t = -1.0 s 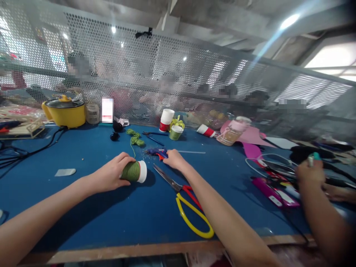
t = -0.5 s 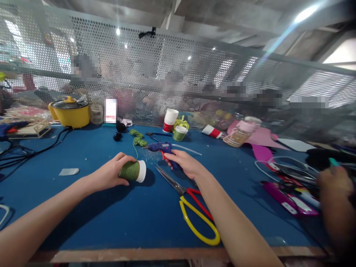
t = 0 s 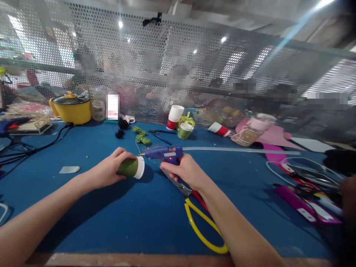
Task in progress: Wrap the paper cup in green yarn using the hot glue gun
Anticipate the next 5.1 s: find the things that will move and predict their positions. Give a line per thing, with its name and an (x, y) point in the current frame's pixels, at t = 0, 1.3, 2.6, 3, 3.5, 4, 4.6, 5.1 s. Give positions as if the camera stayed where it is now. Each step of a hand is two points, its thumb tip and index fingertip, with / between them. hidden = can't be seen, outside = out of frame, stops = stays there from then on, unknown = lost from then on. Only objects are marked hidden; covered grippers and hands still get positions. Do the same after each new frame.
paper cup wrapped in green yarn: (131, 168) (130, 164) (130, 165) (130, 164) (135, 169) (138, 170) (143, 173) (143, 172)
blue hot glue gun: (166, 154) (162, 161) (162, 160) (162, 161) (171, 143) (168, 148) stops
left hand: (125, 175)/(134, 160) (127, 173)/(132, 157) (127, 174)/(133, 157) (128, 173)/(131, 157) (131, 177)/(138, 161) (135, 180)/(141, 162) (112, 111)/(110, 93) (114, 111)/(115, 95)
right hand: (161, 164)/(164, 168) (160, 168)/(167, 176) (160, 168)/(165, 174) (159, 169)/(166, 175) (168, 146)/(171, 154) (148, 156)/(150, 166) (150, 164)/(152, 173) (150, 165)/(152, 173)

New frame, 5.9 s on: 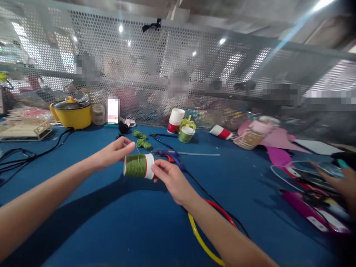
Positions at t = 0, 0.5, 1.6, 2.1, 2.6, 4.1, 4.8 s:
paper cup wrapped in green yarn: (139, 166) (139, 174) (146, 193) (146, 193) (147, 191) (139, 183) (140, 188)
left hand: (135, 144)/(132, 148) (140, 186)/(140, 165) (147, 188)/(148, 180) (144, 196)/(147, 179) (143, 201)/(148, 179) (139, 182)/(139, 173) (136, 181)/(142, 180)
right hand: (150, 166)/(150, 171) (145, 169)/(149, 169) (153, 162)/(154, 159) (150, 167)/(150, 165) (150, 169)/(149, 167) (145, 183)/(147, 185) (143, 181)/(145, 186)

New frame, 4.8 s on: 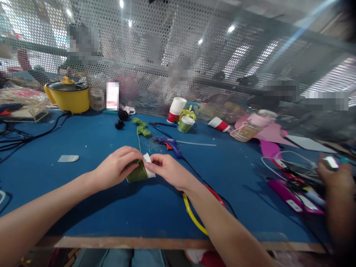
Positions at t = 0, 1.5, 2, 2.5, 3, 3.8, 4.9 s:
paper cup wrapped in green yarn: (140, 169) (138, 163) (139, 163) (135, 162) (131, 157) (131, 159) (133, 162)
blue hot glue gun: (169, 144) (169, 144) (170, 141) (170, 139) (168, 150) (165, 154) (164, 150)
left hand: (137, 163)/(142, 162) (142, 171)/(143, 149) (143, 173)/(141, 153) (139, 171)/(137, 153) (135, 166)/(132, 149) (134, 168)/(133, 152) (133, 171)/(135, 154)
right hand: (144, 164)/(145, 168) (173, 138)/(171, 144) (172, 150)/(171, 148) (167, 147)/(168, 149) (162, 158)/(172, 165) (162, 162)/(166, 168) (162, 158)/(167, 165)

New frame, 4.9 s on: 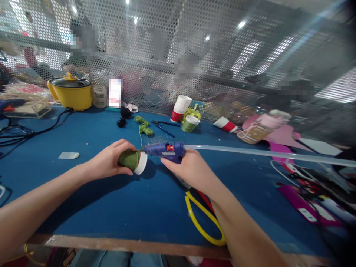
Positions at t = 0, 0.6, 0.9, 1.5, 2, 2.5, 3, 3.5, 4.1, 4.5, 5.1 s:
paper cup wrapped in green yarn: (133, 161) (132, 158) (132, 158) (133, 161) (133, 161) (132, 159) (133, 160) (133, 161) (134, 164) (135, 161) (138, 168)
blue hot glue gun: (167, 151) (168, 156) (167, 157) (167, 151) (167, 152) (167, 158) (167, 152) (167, 146) (167, 141) (169, 142) (173, 144)
left hand: (133, 170)/(136, 153) (134, 168)/(135, 151) (134, 168)/(135, 151) (133, 171)/(136, 153) (134, 170)/(136, 153) (133, 169)/(135, 151) (134, 171)/(135, 152) (135, 172)/(137, 152) (129, 172)/(137, 156) (129, 170)/(139, 153) (131, 172)/(141, 158)
right hand: (165, 158)/(169, 166) (165, 163)/(169, 170) (164, 165)/(167, 171) (165, 158)/(171, 167) (166, 159)/(170, 168) (165, 166)/(168, 173) (166, 160)/(171, 168) (163, 155)/(171, 160) (167, 142)/(170, 149) (149, 142)/(151, 148) (140, 154)/(145, 153)

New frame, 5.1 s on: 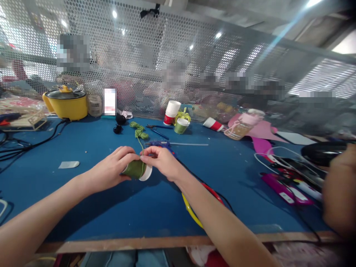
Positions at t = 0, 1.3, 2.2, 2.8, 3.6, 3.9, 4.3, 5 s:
paper cup wrapped in green yarn: (137, 170) (141, 174) (142, 168) (139, 169) (141, 173) (134, 159) (129, 152) (130, 151)
scissors with yellow and red handles: (191, 200) (191, 200) (191, 200) (191, 200) (191, 200) (191, 200) (192, 192) (188, 165)
left hand: (131, 175)/(140, 161) (138, 187)/(140, 162) (140, 182)/(142, 155) (142, 177)/(138, 159) (141, 182)/(148, 164) (137, 167)/(137, 150) (133, 154)/(130, 144) (132, 148)/(130, 142)
right hand: (138, 157)/(143, 156) (147, 148)/(150, 151) (146, 150)/(150, 153) (142, 154)/(146, 157) (142, 152)/(144, 157) (171, 149)/(171, 153) (196, 197)/(185, 179) (164, 173)/(167, 149)

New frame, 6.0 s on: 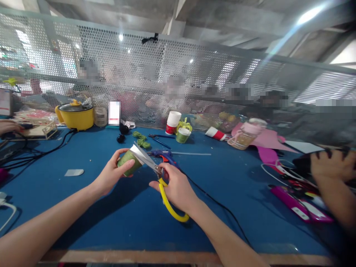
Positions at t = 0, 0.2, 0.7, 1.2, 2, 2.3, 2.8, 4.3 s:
left hand: (134, 159)/(130, 152) (134, 159)/(130, 151) (133, 159)/(129, 151) (136, 164)/(130, 152) (136, 164)/(132, 155) (137, 165)/(131, 154) (131, 159)/(133, 157) (137, 169)/(131, 156)
right hand: (150, 183)/(157, 169) (150, 183)/(157, 170) (150, 183)/(156, 172) (148, 187)/(155, 169) (147, 189)/(156, 170) (147, 187)/(156, 173) (148, 186)/(156, 174) (147, 186)/(156, 177)

